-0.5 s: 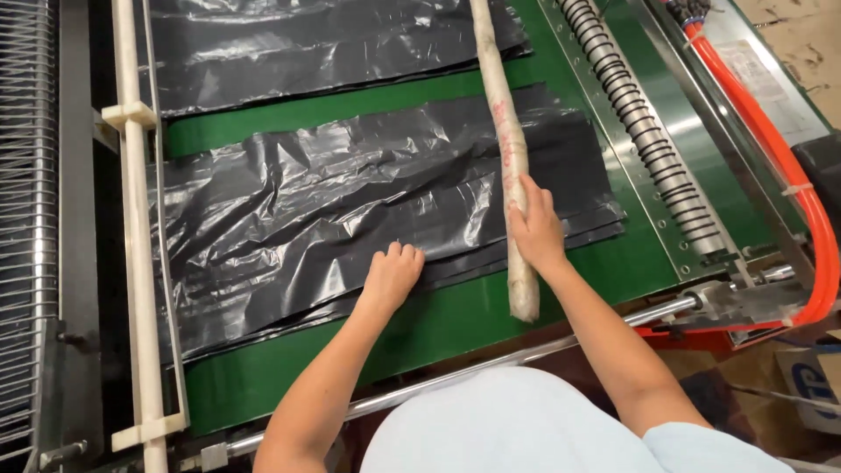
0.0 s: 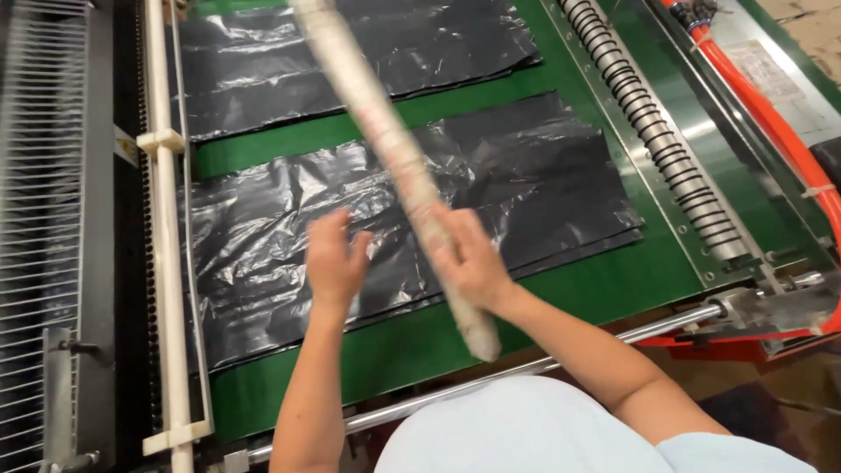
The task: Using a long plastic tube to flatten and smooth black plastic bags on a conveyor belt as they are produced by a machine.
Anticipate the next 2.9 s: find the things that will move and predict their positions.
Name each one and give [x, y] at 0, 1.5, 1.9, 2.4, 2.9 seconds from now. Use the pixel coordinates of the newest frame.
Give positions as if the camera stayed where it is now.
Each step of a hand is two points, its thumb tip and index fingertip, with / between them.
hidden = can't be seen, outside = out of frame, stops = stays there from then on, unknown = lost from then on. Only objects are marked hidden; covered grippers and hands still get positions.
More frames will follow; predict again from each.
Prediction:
long white plastic tube with red writing: [384, 131] [319, 105] [223, 180] [411, 142] [408, 95]
left hand: [367, 232]/[348, 214] [306, 234]/[282, 202] [262, 249]/[228, 216] [350, 237]/[337, 220] [350, 232]/[343, 223]
right hand: [435, 252]/[432, 209] [412, 261]/[416, 227] [366, 299]/[342, 265] [461, 240]/[461, 200] [476, 229]/[479, 192]

